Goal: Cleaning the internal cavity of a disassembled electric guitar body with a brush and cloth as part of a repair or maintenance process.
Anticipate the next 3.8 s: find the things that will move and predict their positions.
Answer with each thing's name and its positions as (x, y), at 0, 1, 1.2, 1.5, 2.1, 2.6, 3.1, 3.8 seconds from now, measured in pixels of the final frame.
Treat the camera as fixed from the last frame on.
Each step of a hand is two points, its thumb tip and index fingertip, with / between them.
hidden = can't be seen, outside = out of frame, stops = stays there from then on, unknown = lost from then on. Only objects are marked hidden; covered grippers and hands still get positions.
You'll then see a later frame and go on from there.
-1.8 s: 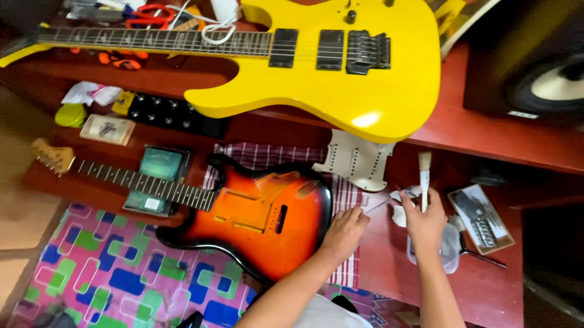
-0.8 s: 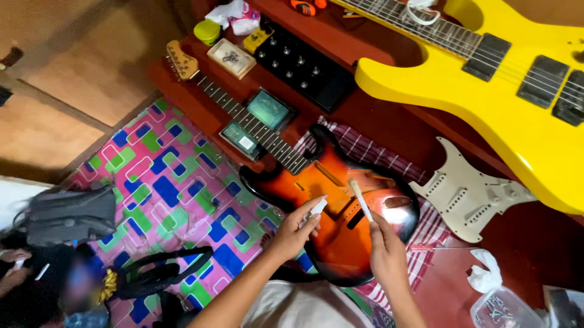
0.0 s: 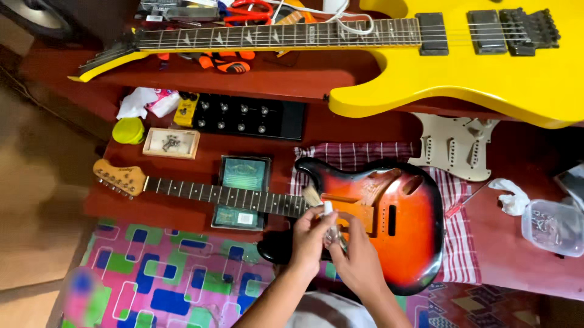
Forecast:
small white-handled paintbrush: (314, 200) (316, 206) (309, 185) (315, 180) (315, 179) (316, 183) (314, 182) (321, 175)
left hand: (335, 214)/(330, 209) (329, 214)/(330, 219) (311, 209)/(322, 200) (314, 202)/(326, 190) (313, 201)/(325, 188) (314, 205)/(326, 194) (310, 205)/(325, 194) (318, 194)/(332, 181)
right hand: (333, 243)/(337, 217) (325, 235)/(331, 206) (329, 236)/(341, 206) (327, 232)/(334, 208) (340, 222)/(349, 201) (356, 233)/(366, 209) (373, 194)/(379, 189) (356, 194)/(363, 186)

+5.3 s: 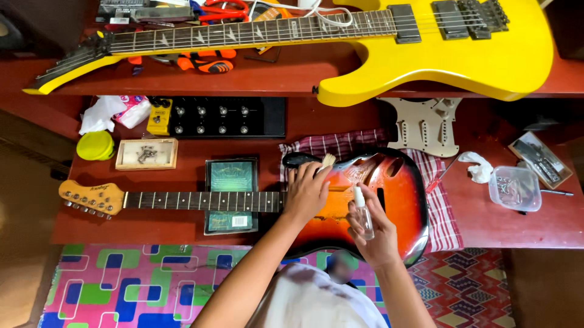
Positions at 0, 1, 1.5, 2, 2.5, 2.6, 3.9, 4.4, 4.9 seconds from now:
small clear spray bottle: (363, 214) (367, 208) (367, 200) (366, 202) (362, 184) (359, 181) hidden hidden hidden
left hand: (327, 183)/(330, 168) (362, 187)/(364, 187) (373, 190)/(370, 189) (375, 195)/(370, 191) (338, 183)/(345, 177) (324, 178)/(333, 175) (307, 195)/(316, 179) stops
right hand: (371, 203)/(360, 183) (372, 197)/(365, 180) (368, 203)/(367, 183) (366, 203)/(370, 180) (360, 193)/(362, 168) (359, 189)/(361, 167) (370, 230)/(368, 208) (332, 215)/(329, 199) (382, 176)/(382, 160)

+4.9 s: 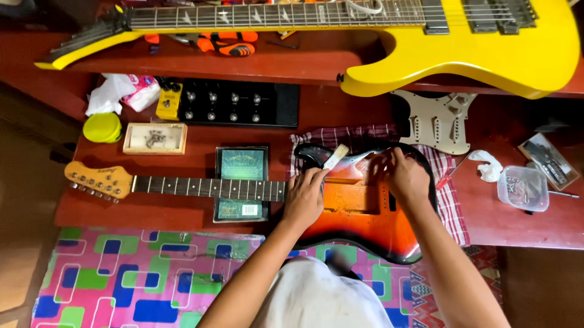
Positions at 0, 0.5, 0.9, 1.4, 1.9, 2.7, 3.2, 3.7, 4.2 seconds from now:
small white-handled paintbrush: (332, 161) (337, 161) (339, 161) (347, 161) (416, 175) (480, 189) (478, 185) (463, 183) (449, 181)
small clear spray bottle: hidden hidden hidden (404, 183) (455, 189) (462, 200) stops
small grey cloth: hidden hidden hidden hidden (555, 169) (540, 169) (552, 160) (511, 192) (381, 186)
left hand: (316, 191)/(328, 171) (320, 189)/(330, 173) (328, 190)/(335, 172) (340, 189)/(343, 169) (401, 198)/(406, 180) (461, 205)/(467, 191) (467, 200)/(463, 189) (505, 202)/(463, 171) (367, 204)/(368, 203)
right hand: (392, 173)/(393, 156) (369, 180)/(365, 156) (381, 182)/(380, 167) (404, 200)/(407, 172) (456, 198)/(463, 185) (537, 176)/(523, 165) (562, 164)/(569, 163) (501, 187)/(488, 186) (386, 210)/(383, 206)

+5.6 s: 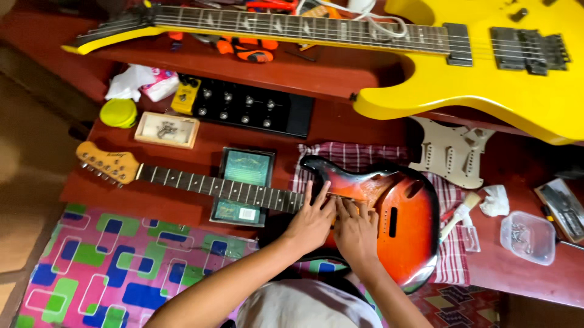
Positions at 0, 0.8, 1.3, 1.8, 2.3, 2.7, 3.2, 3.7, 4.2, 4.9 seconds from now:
small grey cloth: (343, 200) (360, 191) (368, 186) (379, 184) (375, 185) (381, 186) (369, 188) (374, 194) (377, 194) (374, 211)
left hand: (329, 224)/(335, 206) (338, 216)/(352, 190) (338, 207)/(363, 187) (352, 186)/(363, 190) (369, 200)/(369, 175) (359, 182)/(346, 193) (359, 177)/(348, 191) (358, 198)/(356, 200) (342, 230)/(351, 219) (321, 234)/(331, 215)
right hand: (340, 222)/(339, 200) (361, 193)/(362, 185) (368, 193)/(368, 188) (388, 191)/(387, 186) (376, 192)/(374, 192) (380, 191)/(379, 191) (373, 199)/(371, 193) (371, 208)/(371, 207) (375, 220)/(374, 218) (373, 237)/(375, 232)

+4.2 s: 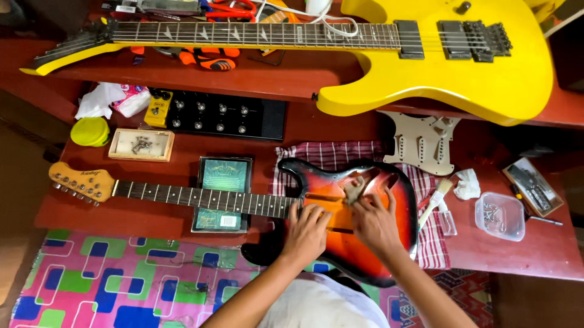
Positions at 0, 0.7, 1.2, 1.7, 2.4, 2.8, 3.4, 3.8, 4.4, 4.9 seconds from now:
small grey cloth: (354, 190) (354, 206) (340, 221) (325, 223) (330, 207) (333, 206) (329, 210) (340, 210) (328, 203) (314, 206)
left hand: (322, 228)/(330, 216) (301, 233)/(310, 214) (303, 235)/(311, 214) (328, 226)/(331, 205) (315, 221)/(316, 218) (326, 231)/(324, 217) (320, 239)/(320, 225) (330, 235)/(335, 218) (323, 228)/(325, 216) (302, 234)/(307, 222)
right hand: (355, 215)/(354, 213) (355, 231)/(356, 227) (344, 232)/(346, 226) (333, 214)/(331, 204) (322, 234)/(319, 214) (330, 234)/(329, 215) (325, 236)/(322, 221) (347, 232)/(341, 217) (334, 225)/(328, 210) (319, 232)/(307, 216)

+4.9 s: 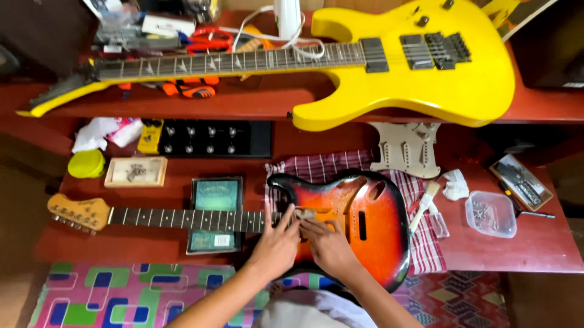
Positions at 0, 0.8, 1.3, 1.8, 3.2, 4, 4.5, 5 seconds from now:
small grey cloth: (306, 216) (308, 211) (306, 214) (307, 209) (317, 183) (373, 183) (350, 214) (342, 241)
left hand: (295, 245)/(300, 233) (302, 244)/(302, 225) (301, 247)/(300, 230) (306, 237)/(306, 213) (309, 219)/(306, 190) (295, 179)/(303, 187) (294, 248)/(304, 245) (315, 260)/(321, 235)
right hand: (313, 242)/(300, 227) (304, 238)/(303, 218) (315, 242)/(302, 229) (316, 227)/(311, 211) (316, 209)/(304, 188) (384, 194)/(383, 193) (356, 226)/(354, 228) (352, 258)/(348, 254)

